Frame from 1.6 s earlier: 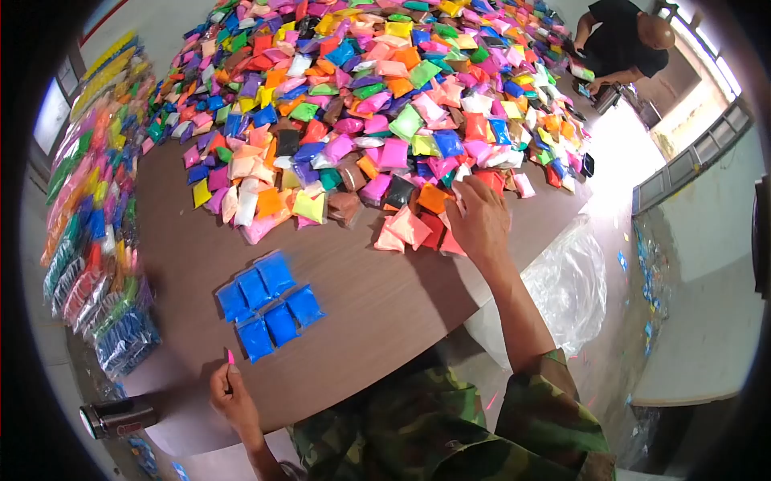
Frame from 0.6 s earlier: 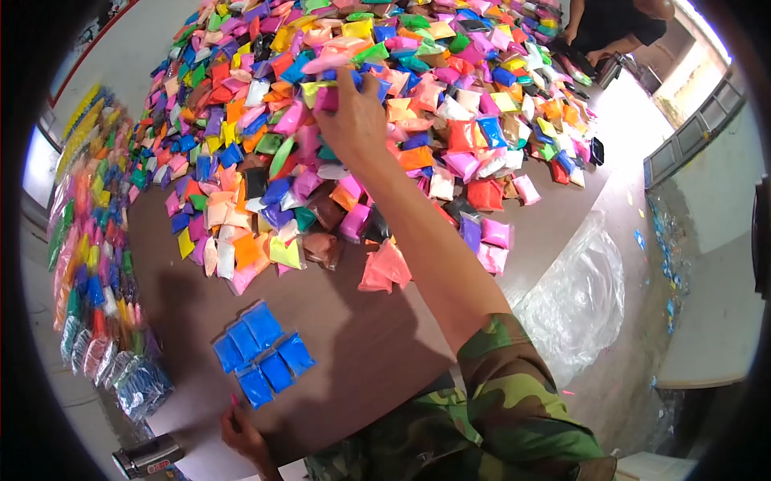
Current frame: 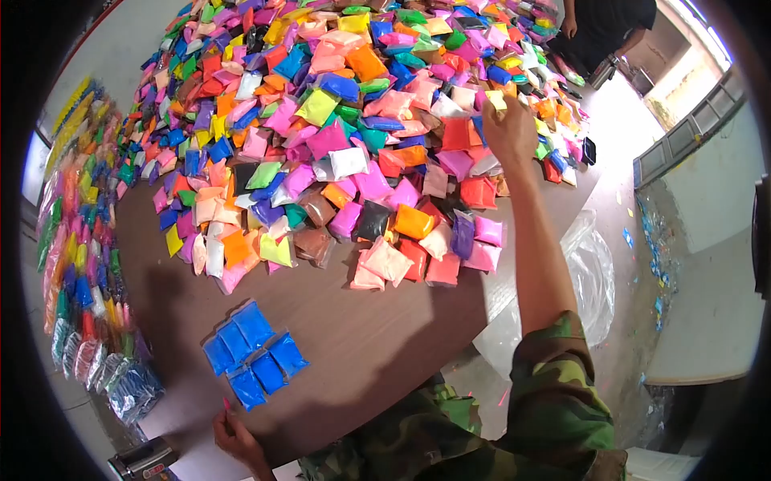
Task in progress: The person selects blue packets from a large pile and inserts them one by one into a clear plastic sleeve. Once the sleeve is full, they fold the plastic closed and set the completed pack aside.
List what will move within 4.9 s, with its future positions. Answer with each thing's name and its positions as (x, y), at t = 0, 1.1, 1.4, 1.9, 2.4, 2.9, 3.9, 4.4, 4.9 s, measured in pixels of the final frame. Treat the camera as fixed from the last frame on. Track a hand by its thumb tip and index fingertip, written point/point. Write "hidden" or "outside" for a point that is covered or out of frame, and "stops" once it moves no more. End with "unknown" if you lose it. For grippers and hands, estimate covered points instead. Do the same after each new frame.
blue packet: hidden (343, 352) hidden hidden hidden (339, 367) (339, 362) (338, 363) (346, 366)
right hand: (483, 105)/(493, 98) (352, 354)/(351, 346) (347, 359)/(350, 351) (330, 381)/(327, 358) (332, 392)/(328, 363) (351, 395)/(341, 366) (350, 409)/(338, 379) (353, 405)/(337, 379) (366, 400)/(353, 372)

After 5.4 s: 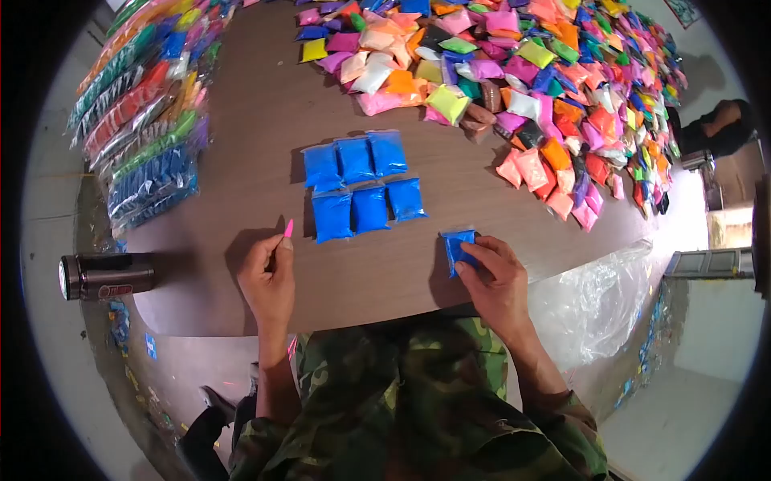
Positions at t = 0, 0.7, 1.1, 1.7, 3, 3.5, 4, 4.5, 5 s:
pink plastic stick tool: (288, 230) (288, 231) (290, 231) (283, 231) (274, 233) (275, 234) (272, 235) (278, 230) (282, 230)
blue packet: (460, 250) (374, 200) (371, 206) stops
blue packet: hidden hidden hidden hidden hidden (602, 94) (602, 94) (615, 118) (533, 209)
right hand: (460, 266)/(466, 243) (370, 216)/(378, 193) (373, 224)/(379, 206) (478, 196)/(483, 186) (565, 72)/(582, 60) (537, 79)/(565, 53) (591, 103)/(597, 94) (622, 116)/(622, 118) (548, 186)/(541, 191)

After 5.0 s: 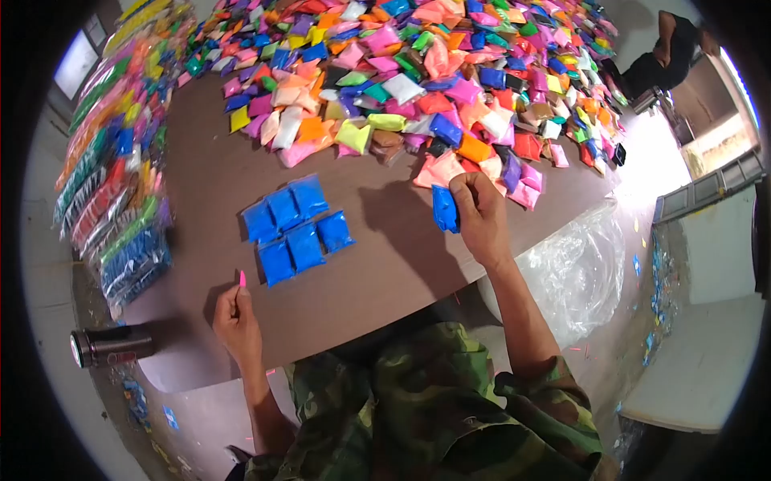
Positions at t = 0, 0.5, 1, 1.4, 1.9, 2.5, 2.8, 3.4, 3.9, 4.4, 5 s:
blue packet: (446, 208) (416, 242) (414, 237) (414, 240) (413, 235) (411, 237) (413, 235) (420, 228) (405, 261) (400, 260) (431, 264)
right hand: (454, 181)/(453, 188) (416, 229)/(425, 210) (392, 292)/(402, 246) (398, 294)/(413, 242) (395, 291)/(416, 231) (400, 287)/(422, 225) (397, 294)/(414, 236) (429, 231)/(429, 220) (424, 273)/(421, 244) (407, 293)/(405, 257) (435, 272)/(446, 251)

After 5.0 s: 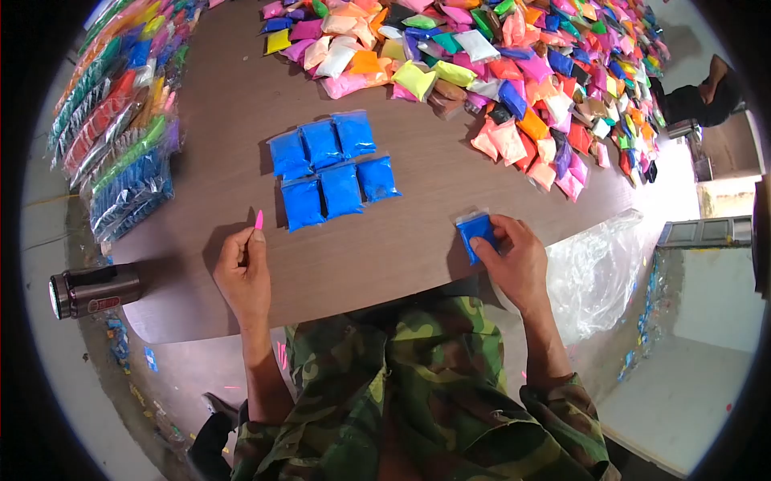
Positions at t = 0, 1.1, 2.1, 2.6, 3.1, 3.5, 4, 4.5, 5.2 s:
pink plastic stick tool: (259, 222) (258, 221) (254, 225) (229, 207) (231, 198) stops
blue packet: (477, 234) (374, 180) stops
left hand: (256, 234)/(256, 234) (254, 234)/(255, 234) (251, 236)/(251, 233) (224, 217)/(230, 198) (231, 208)/(230, 206) (232, 211)/(230, 211) (226, 214)/(224, 205) (228, 209)/(227, 201) (235, 215)/(238, 186)
right hand: (479, 244)/(492, 224) (381, 169)/(394, 172) (484, 218)/(490, 216) (481, 220)/(487, 216) (480, 219)/(487, 216) (481, 222)/(486, 218) stops

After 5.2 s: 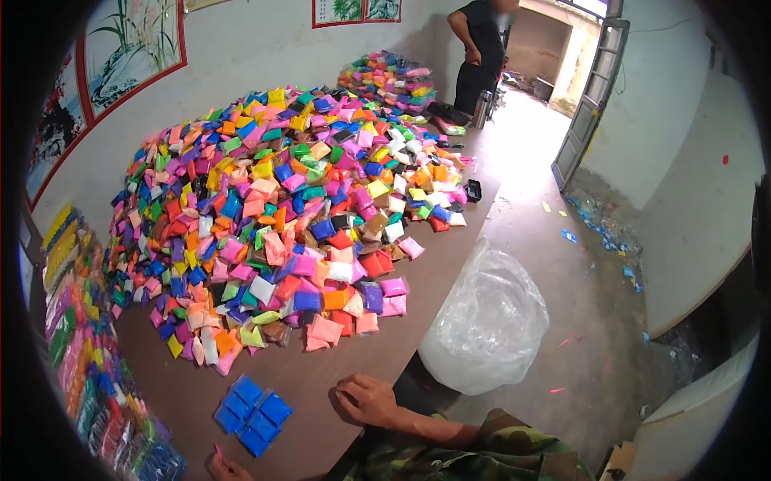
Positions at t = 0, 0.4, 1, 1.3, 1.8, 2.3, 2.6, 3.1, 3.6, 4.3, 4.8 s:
darker blue packet: (287, 267) (287, 267) (287, 267) (287, 267) (287, 267) (287, 267) (287, 267) (295, 275) (324, 283) (321, 293) (321, 293)
right hand: (340, 395)/(341, 388) (339, 395)/(340, 389) (339, 395)/(340, 389) (339, 395)/(340, 388) (338, 393)/(339, 388) (312, 353)/(307, 344) (293, 281)/(284, 266) (296, 276)/(297, 274) (328, 286)/(329, 282) (336, 323)/(334, 310) (351, 379)/(345, 371)

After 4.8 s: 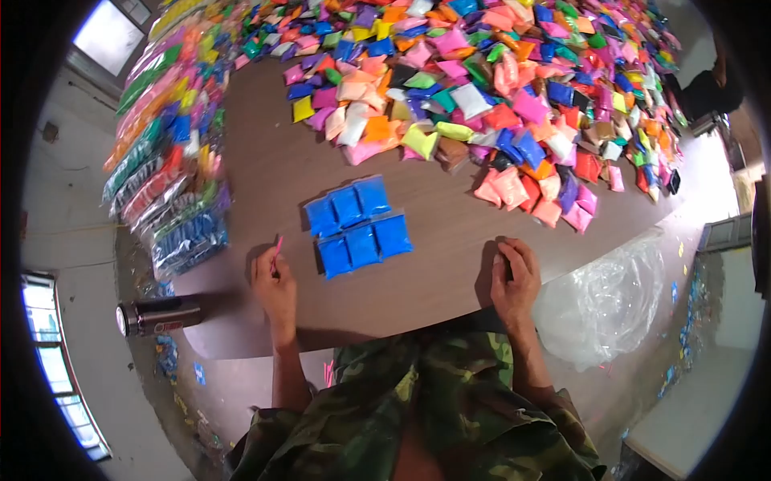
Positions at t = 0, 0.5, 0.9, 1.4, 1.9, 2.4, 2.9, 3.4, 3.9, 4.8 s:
pink plastic stick tool: (278, 245) (269, 253) (271, 209) (258, 209) (252, 239) (257, 247) (255, 258) (253, 271) stops
clear plastic sleeve: hidden hidden hidden hidden hidden (640, 303) (670, 283) (519, 248) (500, 267) (538, 288)
left hand: (277, 259)/(276, 249) (272, 265)/(270, 243) (261, 213)/(261, 201) (245, 210)/(243, 198) (242, 244)/(240, 231) (246, 248)/(242, 237) (240, 249)/(238, 236) (475, 289)/(467, 250) (460, 306)/(457, 280) (494, 366)/(500, 340)
right hand: (499, 259)/(502, 247) (513, 277)/(517, 264) (620, 306)/(625, 301) (618, 318)/(630, 317) (596, 309)/(596, 315) (633, 327)/(634, 325) (658, 330)/(654, 324) (546, 291)/(544, 283) (521, 305)/(521, 301) (503, 291)/(501, 282)

